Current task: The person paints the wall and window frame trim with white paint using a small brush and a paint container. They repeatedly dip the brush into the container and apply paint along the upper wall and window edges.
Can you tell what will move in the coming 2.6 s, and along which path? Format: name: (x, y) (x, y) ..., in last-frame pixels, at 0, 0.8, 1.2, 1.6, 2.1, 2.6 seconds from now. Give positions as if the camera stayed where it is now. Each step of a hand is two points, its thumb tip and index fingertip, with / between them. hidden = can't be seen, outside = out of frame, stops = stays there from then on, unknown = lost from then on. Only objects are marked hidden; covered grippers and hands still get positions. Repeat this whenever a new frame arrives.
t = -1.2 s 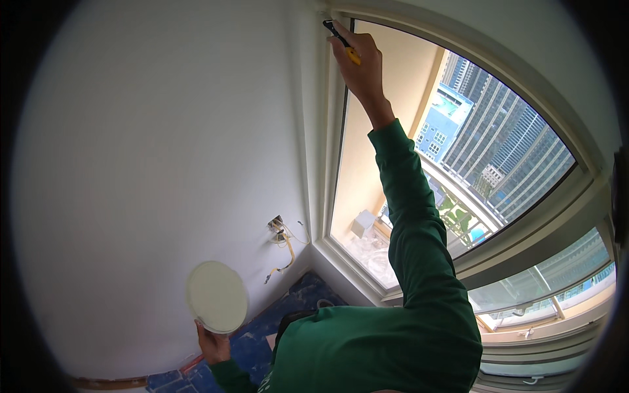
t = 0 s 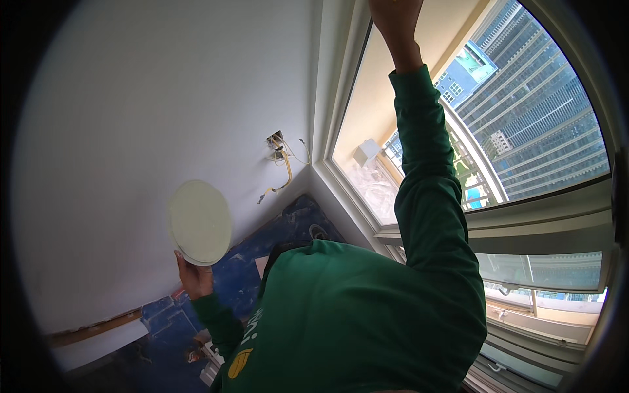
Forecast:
small paintbrush with yellow and black handle: hidden (350, 69) (331, 102) (347, 220) (349, 307) (323, 323)
round white paint container lid: (200, 222) (190, 215) (195, 213) (211, 205) (290, 211) (367, 258)
left hand: (177, 253)/(183, 237) (164, 246)/(173, 231) (172, 239)/(179, 226) (181, 229)/(191, 217) (258, 200)/(269, 199) (353, 232)/(360, 238)
right hand: outside (343, 83)/(348, 66) (330, 112)/(329, 100) (344, 219)/(345, 220) (349, 307)/(351, 306) (330, 321)/(325, 322)

